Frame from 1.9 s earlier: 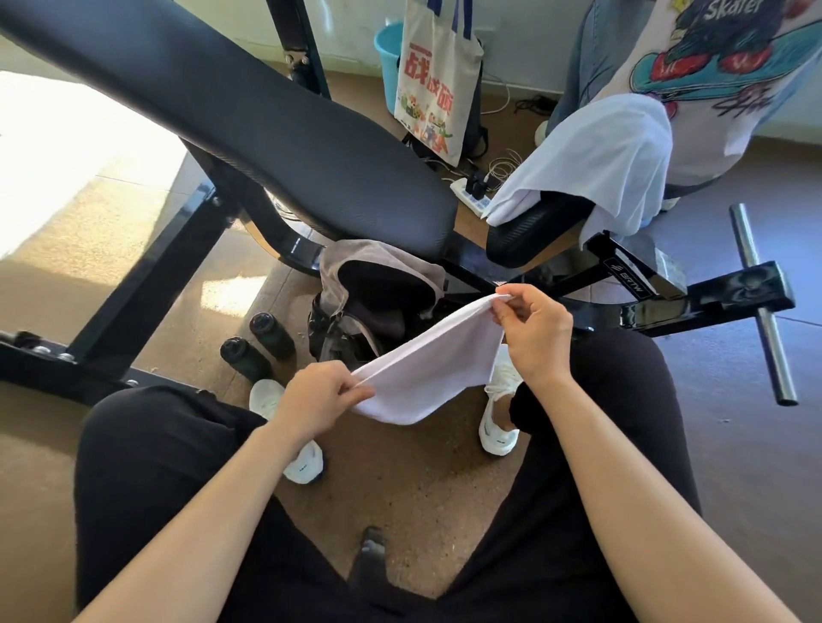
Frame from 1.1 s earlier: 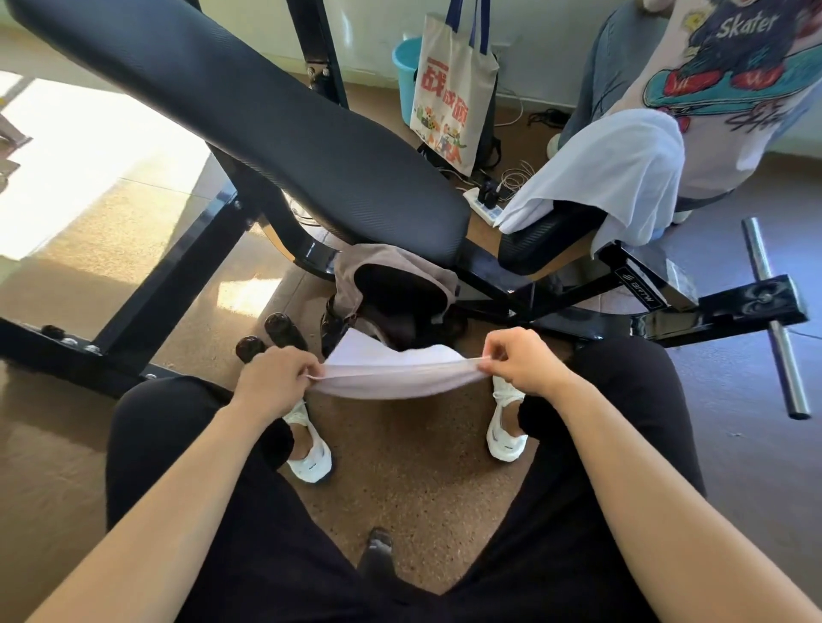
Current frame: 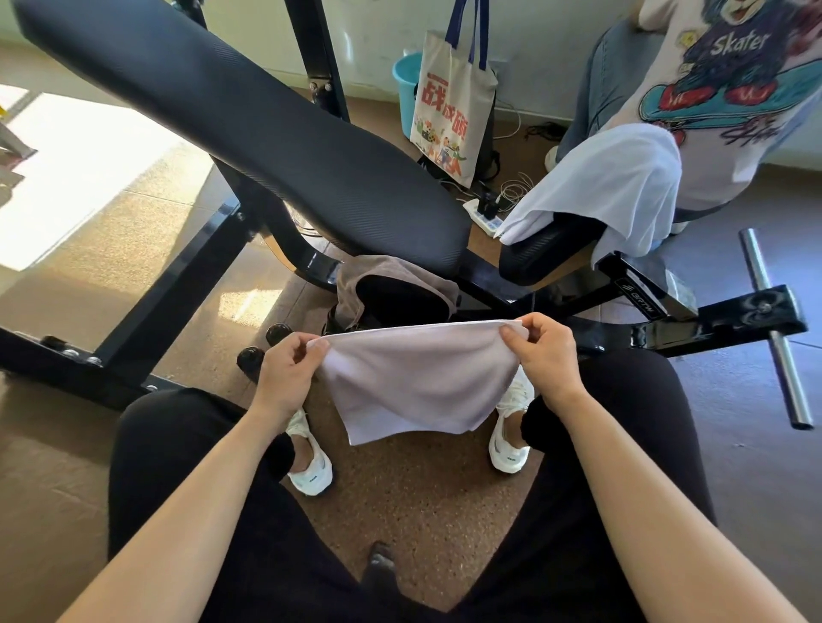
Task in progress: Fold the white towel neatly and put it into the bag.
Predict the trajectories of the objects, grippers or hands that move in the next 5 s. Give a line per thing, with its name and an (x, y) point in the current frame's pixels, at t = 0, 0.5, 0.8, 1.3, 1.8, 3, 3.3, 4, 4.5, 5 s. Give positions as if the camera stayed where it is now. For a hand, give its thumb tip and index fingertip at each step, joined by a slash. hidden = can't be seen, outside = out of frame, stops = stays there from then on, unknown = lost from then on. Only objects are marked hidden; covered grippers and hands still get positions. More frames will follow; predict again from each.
white towel: (415, 378) (419, 384) (425, 391) (420, 410) (445, 410) (485, 378) (485, 374) (456, 372) (439, 388) (435, 377)
left hand: (324, 340)/(329, 348) (403, 358)/(401, 366) (416, 363)/(416, 367) (422, 373)/(425, 376) (431, 394)/(433, 378) (443, 444)/(442, 409) (435, 427)/(431, 408) (377, 392)/(372, 396) (346, 351)/(375, 373) (349, 350)/(347, 365)
right hand: (503, 328)/(507, 335) (437, 361)/(437, 367) (439, 372)/(429, 370) (438, 387)/(417, 340) (438, 371)/(442, 370) (531, 340)/(523, 331) (541, 332)/(538, 325) (540, 310)/(540, 310) (532, 312)/(523, 330) (531, 314)/(525, 332)

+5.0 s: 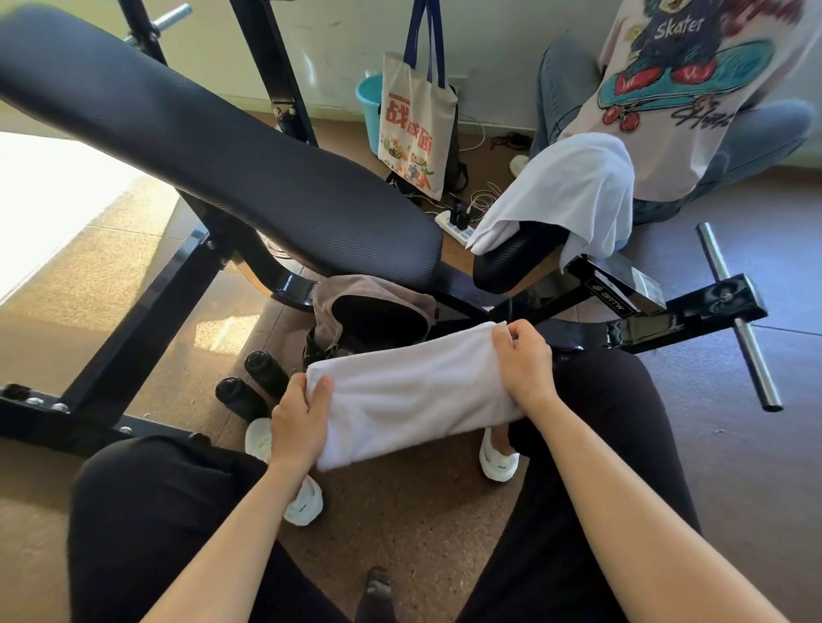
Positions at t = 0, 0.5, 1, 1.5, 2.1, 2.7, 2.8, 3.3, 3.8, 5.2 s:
white towel: (415, 394) (406, 418) (399, 420) (402, 398) (395, 398) (398, 391) (401, 391) (405, 417) (353, 372) (380, 340)
left hand: (326, 375)/(325, 390) (376, 381)/(372, 385) (374, 378)/(400, 368) (368, 376)/(388, 388) (404, 416)/(373, 381) (404, 400)/(399, 368) (414, 408)/(407, 369) (416, 437)/(414, 388) (360, 392)/(367, 352) (360, 356)/(371, 346)
right hand: (504, 323)/(500, 341) (427, 361)/(427, 380) (388, 396)/(409, 378) (432, 361)/(432, 355) (396, 436)/(399, 365) (403, 387)/(388, 370) (405, 374)/(397, 359) (410, 372)/(408, 377) (405, 342)/(401, 323) (397, 274)/(391, 269)

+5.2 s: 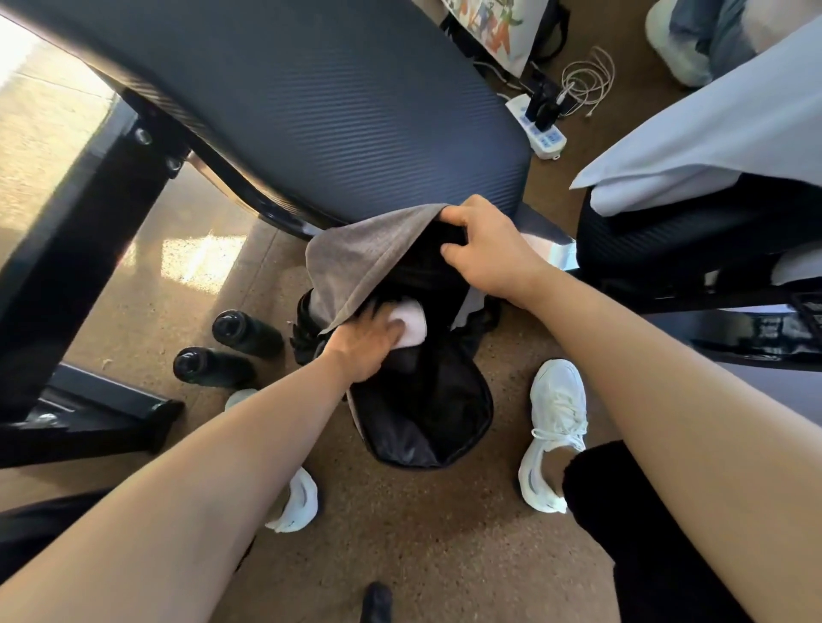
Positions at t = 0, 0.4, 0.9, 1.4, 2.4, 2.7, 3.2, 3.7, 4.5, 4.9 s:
white towel: (406, 324) (389, 314) (382, 317) stops
white towel: (726, 135) (726, 135) (726, 135) (726, 135) (662, 107) (595, 159) (508, 209) (384, 346) (462, 357) (432, 404)
left hand: (375, 347)/(392, 329) (375, 355)/(391, 315) (415, 369)/(424, 358) (665, 274)/(681, 255) outside outside/(804, 12) (629, 162)/(598, 152) (535, 318)/(497, 337) (560, 467)/(557, 465) outside/(370, 622)
right hand: (451, 244)/(439, 230) (443, 243)/(431, 231) (451, 280)/(439, 280) outside outside outside outside outside (565, 569)/(586, 458) (568, 621)/outside

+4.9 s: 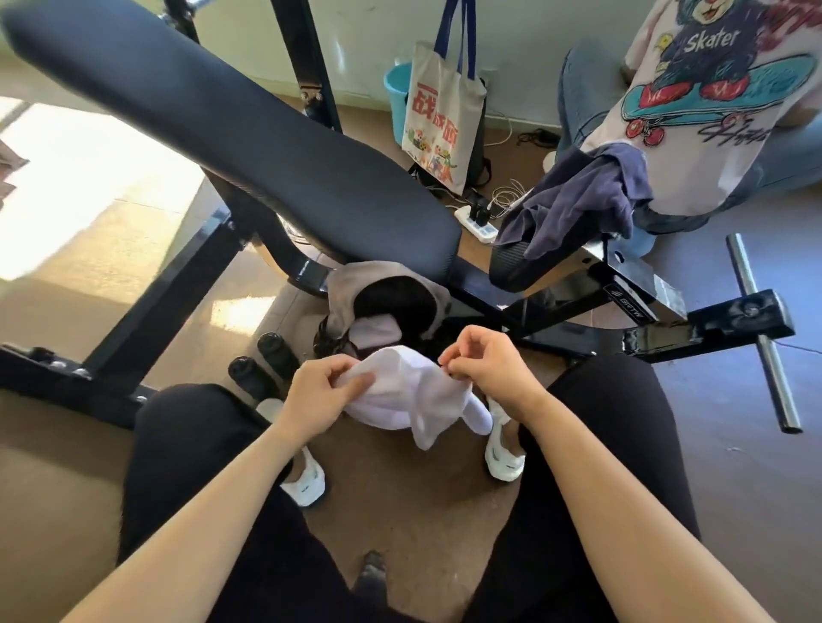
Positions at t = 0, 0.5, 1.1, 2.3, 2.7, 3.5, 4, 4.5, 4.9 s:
white towel: (411, 392) (383, 426) (442, 405) (412, 418) (416, 429) (402, 454) (407, 438) (427, 413) (436, 390)
left hand: (373, 372)/(373, 377) (390, 420)/(362, 417) (370, 445)/(350, 441) (365, 375)/(368, 378) (407, 414)/(403, 391) (397, 406)/(404, 395) (394, 410)/(396, 403) (406, 420)/(397, 428) (385, 416)/(389, 418)
right hand: (455, 369)/(463, 364) (357, 445)/(370, 428) (512, 349)/(487, 346) (443, 378)/(434, 398) (420, 402)/(414, 399) (405, 402)/(411, 398) (412, 392)/(411, 396) (423, 375)/(424, 379) (483, 335)/(480, 335)

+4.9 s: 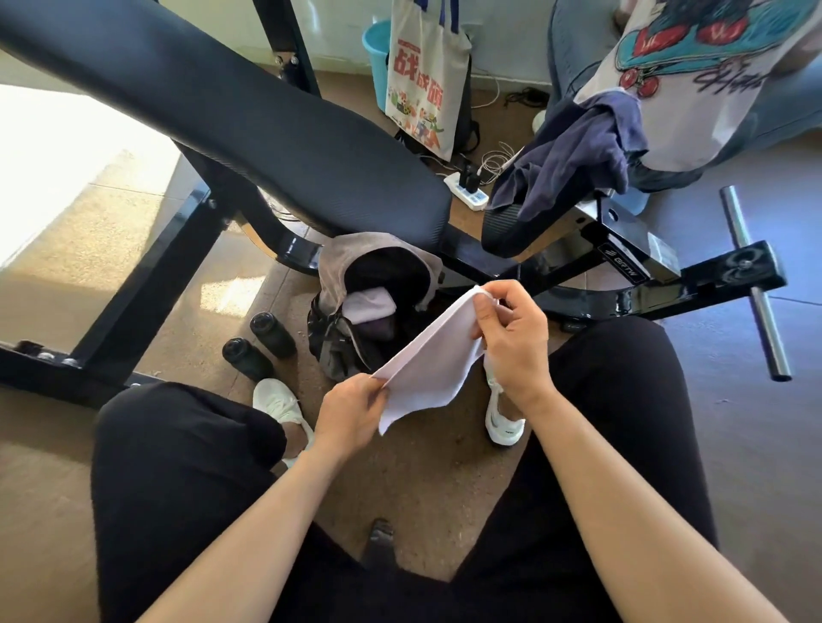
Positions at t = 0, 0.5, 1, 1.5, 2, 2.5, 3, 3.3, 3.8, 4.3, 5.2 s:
white towel: (433, 360) (431, 354) (410, 348) (398, 377) (384, 402) (393, 392) (414, 376) (423, 361) (433, 353) (447, 348) (410, 366)
left hand: (383, 386)/(388, 388) (350, 351)/(353, 346) (306, 329)/(312, 342) (332, 337)/(327, 352) (385, 361)/(378, 370) (394, 375)/(390, 367) (388, 397)/(392, 387) (395, 395)/(393, 388) (403, 392)/(384, 374) (402, 389)/(397, 370) (309, 348)/(330, 350)
right hand: (479, 298)/(475, 298) (527, 280)/(522, 288) (512, 288)/(511, 303) (463, 311)/(465, 323) (415, 376)/(395, 370) (397, 381)/(384, 332) (422, 344)/(423, 331) (437, 333)/(436, 322) (463, 315)/(461, 310) (487, 317)/(480, 312) (499, 296)/(499, 310)

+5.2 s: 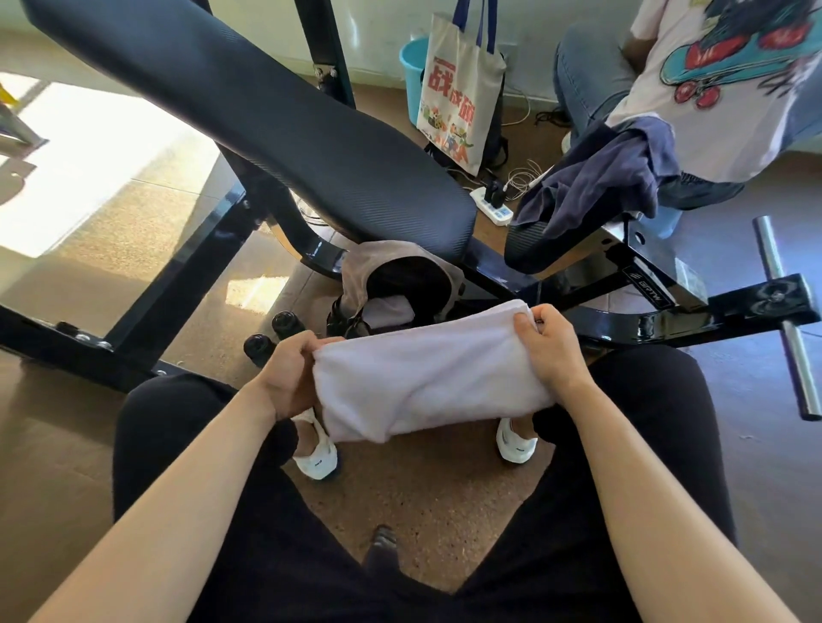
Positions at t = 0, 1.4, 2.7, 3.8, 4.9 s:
white towel: (428, 372) (421, 383) (424, 373) (430, 371) (417, 295)
gray and black backpack: (396, 289) (396, 289) (396, 289) (396, 289) (393, 263)
left hand: (331, 348)/(351, 351) (405, 364)/(402, 335) (413, 379)/(387, 342) (429, 373)/(406, 333) (402, 317)/(423, 297)
right hand: (520, 310)/(520, 324) (432, 347)/(433, 347) (444, 349)/(448, 357) (456, 325)/(437, 344) (427, 273)/(427, 252)

